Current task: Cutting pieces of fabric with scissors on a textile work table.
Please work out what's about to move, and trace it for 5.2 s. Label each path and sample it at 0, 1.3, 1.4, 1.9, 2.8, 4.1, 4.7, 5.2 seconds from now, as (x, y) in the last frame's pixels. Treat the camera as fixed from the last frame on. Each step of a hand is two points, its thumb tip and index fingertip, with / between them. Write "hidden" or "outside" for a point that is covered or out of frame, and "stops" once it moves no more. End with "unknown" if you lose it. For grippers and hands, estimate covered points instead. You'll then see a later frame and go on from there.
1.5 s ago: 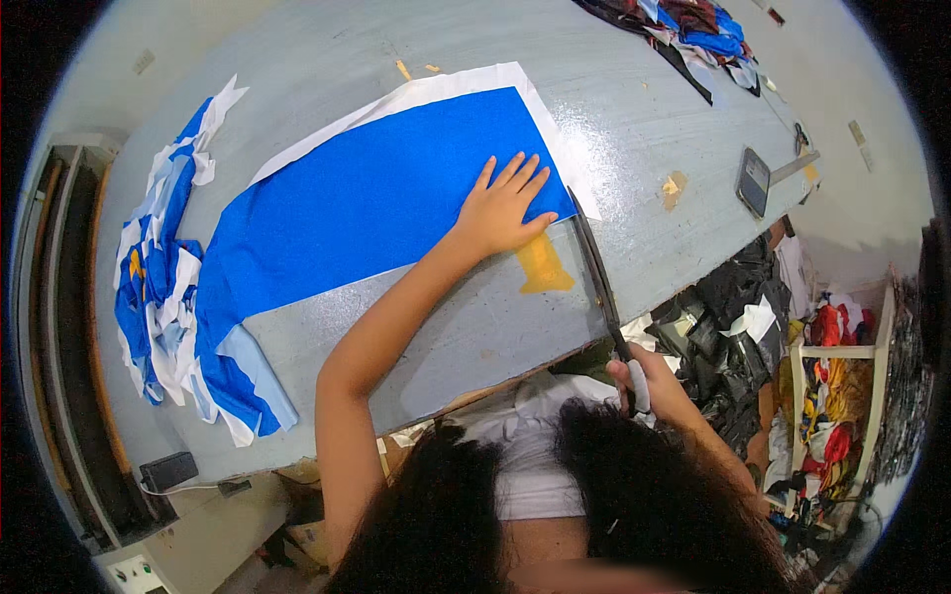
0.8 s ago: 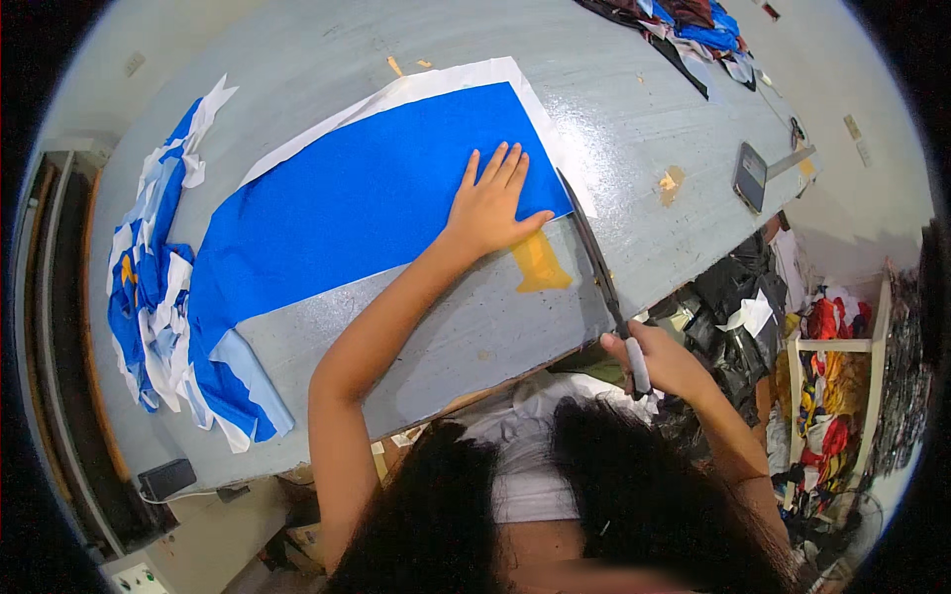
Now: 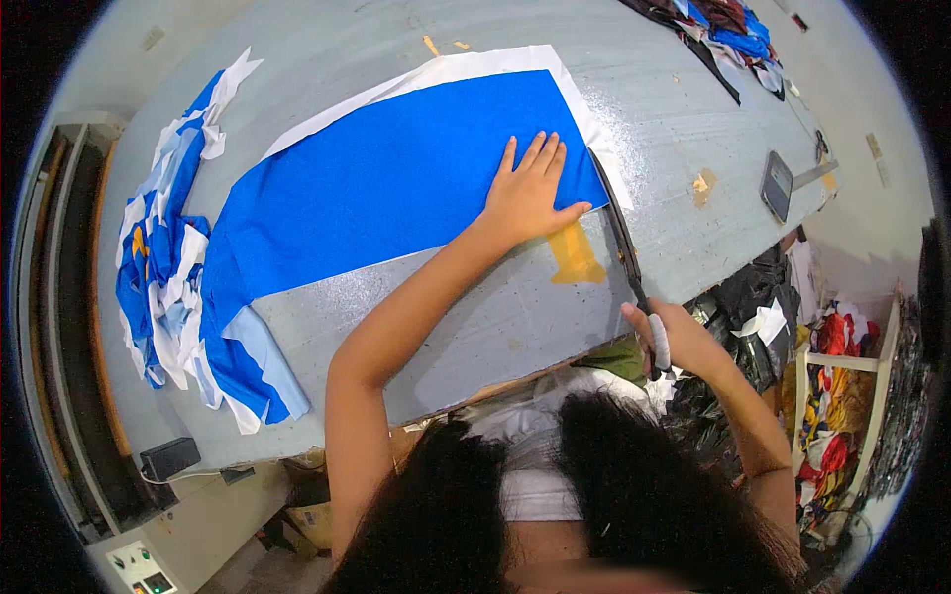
large black tailor scissors: (633, 273) (617, 219) (615, 220) (609, 194) (595, 150) (605, 130) (720, 309) (720, 209)
blue fabric panel with white border: (401, 178) (401, 178) (401, 178) (401, 178) (401, 178) (401, 178) (401, 178) (370, 183)
right hand: (625, 305)/(642, 336) (607, 232)/(629, 283) (605, 234)/(623, 272) (592, 215)/(606, 242) (578, 157)/(605, 195) (576, 134)/(592, 179) (692, 290)/(665, 298) (711, 233)/(721, 234)

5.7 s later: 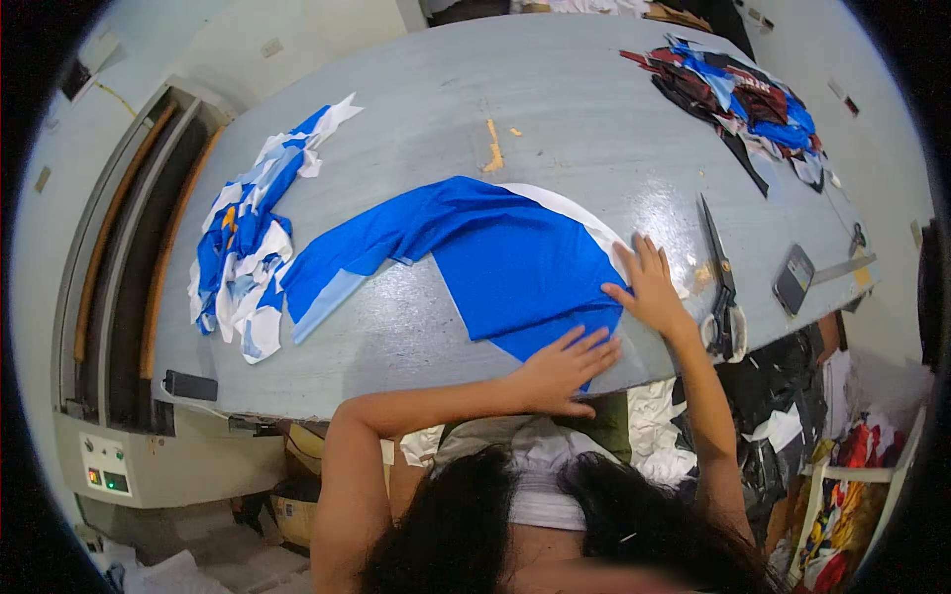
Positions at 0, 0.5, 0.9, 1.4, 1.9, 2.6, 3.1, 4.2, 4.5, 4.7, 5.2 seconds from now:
large black tailor scissors: (725, 288) (725, 288) (725, 288) (725, 288) (725, 288) (725, 288) (722, 286) (656, 468) (645, 455) (642, 452) (639, 431)
blue fabric panel with white border: (498, 252) (479, 289) (465, 274) (476, 349) outside (528, 245) stops
left hand: (593, 410)/(617, 353) (511, 424)/(535, 415) (456, 377)/(471, 319) (403, 338)/(413, 331) unknown
right hand: (623, 276)/(637, 248) (599, 426)/(610, 370) (645, 375)/(621, 353) (599, 292)/(586, 293) outside (608, 271)/(614, 235) (717, 318)/(730, 303) (650, 532)/(663, 519) (632, 512)/(647, 507) (626, 513)/(644, 510) (621, 490)/(637, 488)

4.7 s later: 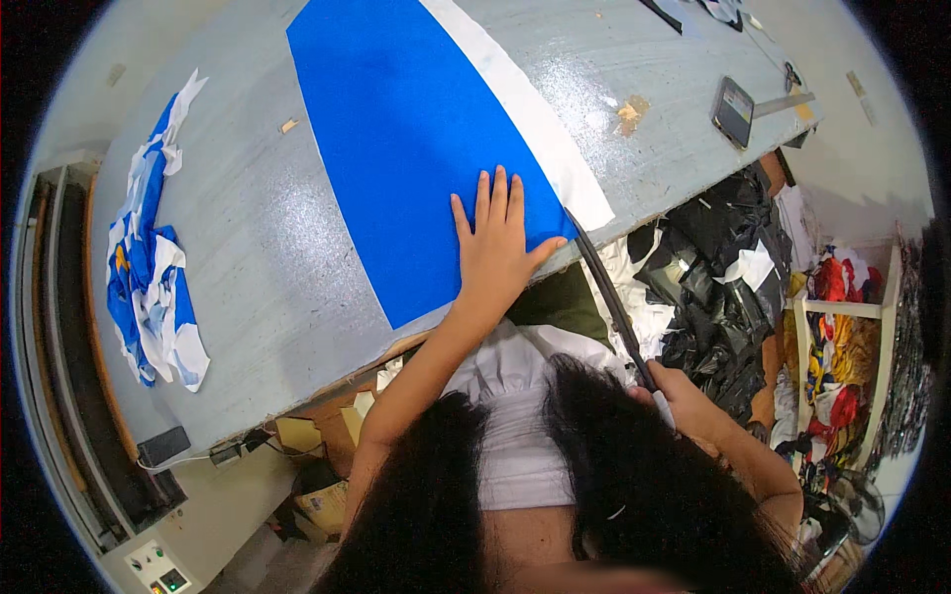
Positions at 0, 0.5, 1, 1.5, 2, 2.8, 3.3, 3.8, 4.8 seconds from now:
large black tailor scissors: (623, 324) (612, 302) (610, 283) (602, 266) (593, 245) (575, 205) (566, 184) (551, 163) (530, 130)
right hand: (627, 396)/(645, 385) (615, 375)/(630, 366) (613, 355)/(638, 355) (599, 328)/(634, 337) (590, 303)/(620, 307) (572, 252)/(608, 270) (567, 235)/(607, 255) (545, 212)/(582, 224) (526, 164)/(570, 205)

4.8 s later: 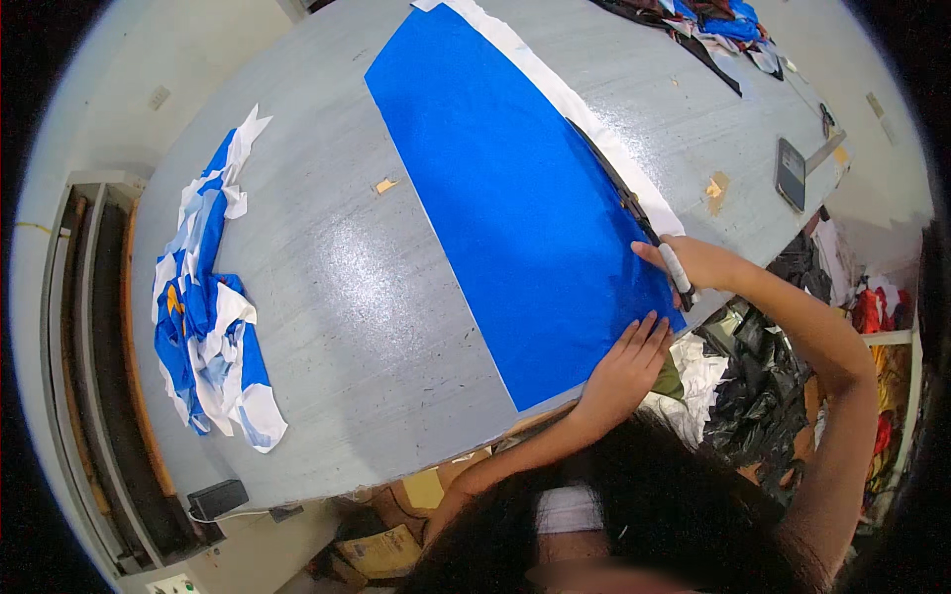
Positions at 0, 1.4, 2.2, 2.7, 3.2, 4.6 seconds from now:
large black tailor scissors: (636, 212) (606, 163) (591, 140) (578, 124) (567, 111) (532, 74)
right hand: (635, 247)/(666, 283) (597, 185)/(633, 227) (582, 162)/(611, 188) (572, 143)/(601, 163) (560, 131)/(589, 145) (524, 84)/(555, 107)

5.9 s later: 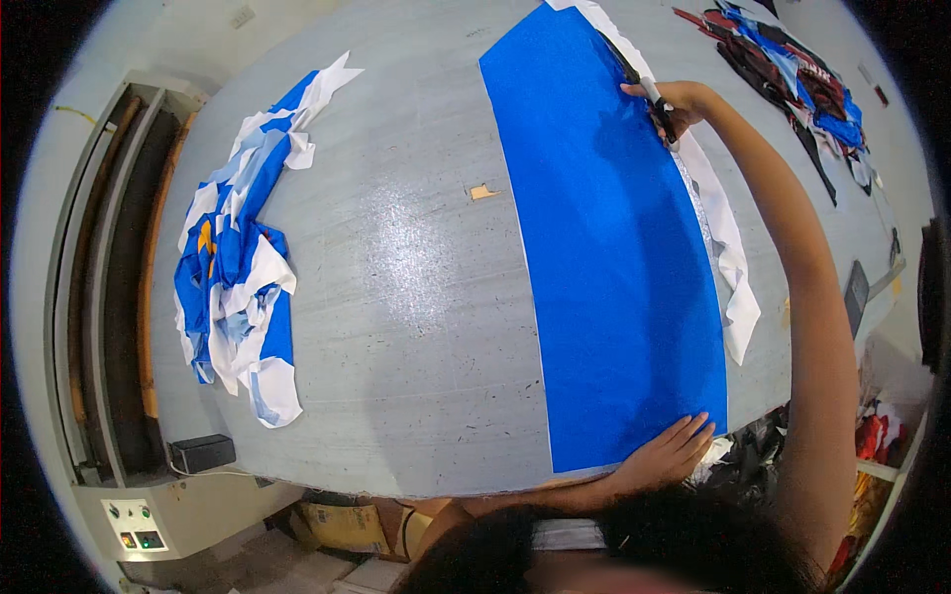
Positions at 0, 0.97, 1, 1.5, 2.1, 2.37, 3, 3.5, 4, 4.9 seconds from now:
large black tailor scissors: (642, 83) (804, 385) (805, 390) (845, 381) (844, 298) (873, 342) stops
blue fabric panel with white border: (612, 226) (638, 283) (637, 287) (643, 332) (616, 280) (611, 278) (629, 293) (695, 318) (664, 332) (592, 300)
left hand: (690, 462)/(709, 435) (658, 480)/(672, 449) (660, 472)/(671, 446) (641, 519)/(667, 468) (598, 168)/(561, 135) (583, 109)/(549, 86) (638, 113)/(608, 78) (722, 181)/(715, 157) (534, 243)/(533, 243) (554, 188)/(524, 151)
right hand: (623, 92)/(645, 112) (789, 379)/(776, 402) (793, 394)/(780, 415) (816, 364)/(809, 373) (803, 293)/(817, 291) (729, 210)/(742, 189) (693, 120)/(687, 100) (859, 195)/(858, 184) (791, 167)/(797, 177) (710, 362)/(714, 323)

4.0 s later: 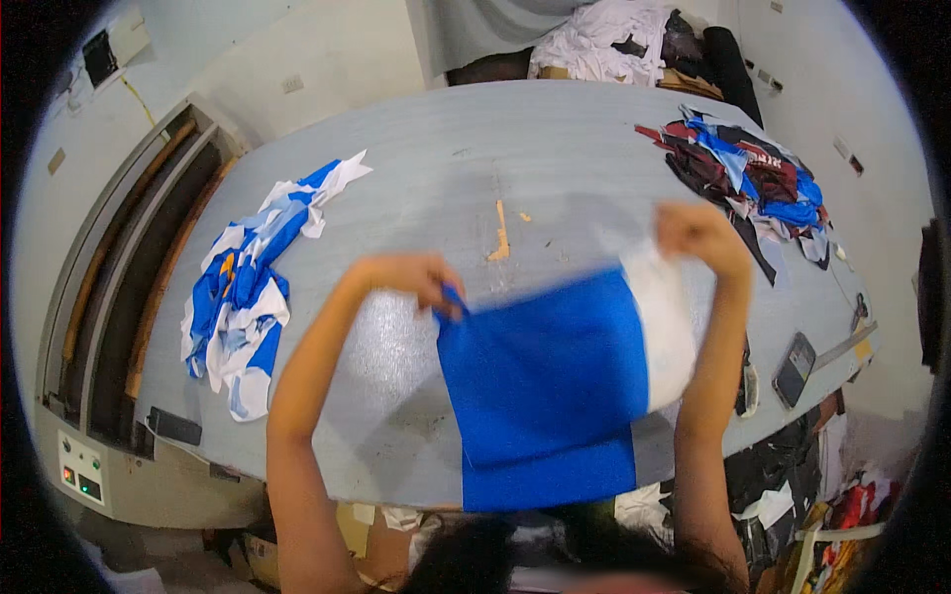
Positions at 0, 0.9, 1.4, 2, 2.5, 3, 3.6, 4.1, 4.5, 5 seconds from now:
large black tailor scissors: (747, 379) (747, 379) (744, 357) (652, 450) (617, 441) (625, 443) (595, 405) (587, 406) (580, 388) (572, 363)
blue fabric panel with white border: (550, 389) (516, 375) (516, 383) stops
left hand: (452, 314)/(455, 316) (488, 282)/(471, 252) (635, 353)/(644, 337) (572, 346)/(562, 299) (578, 357)/(564, 301) (583, 362)/(568, 303) (571, 346)/(565, 304) (571, 348)/(555, 293) stops
right hand: (666, 245)/(675, 253) (608, 426)/(612, 391) (745, 384)/(756, 371) (675, 481)/(672, 474) (643, 458)/(644, 472) (657, 475)/(651, 484) (614, 436)/(631, 454) (602, 437)/(627, 460) (597, 410)/(623, 436) (589, 386)/(620, 418)

